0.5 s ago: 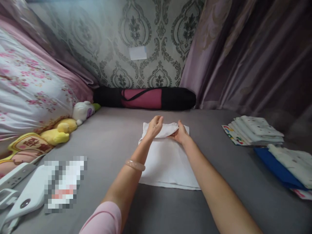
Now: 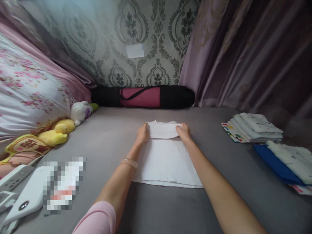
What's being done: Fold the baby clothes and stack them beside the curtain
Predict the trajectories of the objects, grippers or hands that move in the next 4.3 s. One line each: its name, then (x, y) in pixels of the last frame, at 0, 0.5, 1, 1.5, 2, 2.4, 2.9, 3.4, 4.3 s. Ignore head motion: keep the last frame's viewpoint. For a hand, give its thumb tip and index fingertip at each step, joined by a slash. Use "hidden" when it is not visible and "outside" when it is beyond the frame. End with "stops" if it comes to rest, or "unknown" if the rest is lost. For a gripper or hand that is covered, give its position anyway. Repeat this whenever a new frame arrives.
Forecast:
left hand: (146, 131)/(148, 124) (143, 127)/(146, 123) (156, 127)/(156, 125) (154, 129)/(150, 125) (153, 131)/(149, 126) (167, 158)/(167, 144) (157, 176)/(161, 160) (138, 190)/(147, 177) (128, 183)/(136, 178)
right hand: (177, 127)/(178, 124) (180, 128)/(177, 126) (156, 136)/(156, 126) (167, 134)/(170, 127) (181, 137)/(180, 129) (175, 155)/(170, 145) (183, 180)/(173, 168) (199, 204)/(185, 187) (210, 189)/(199, 187)

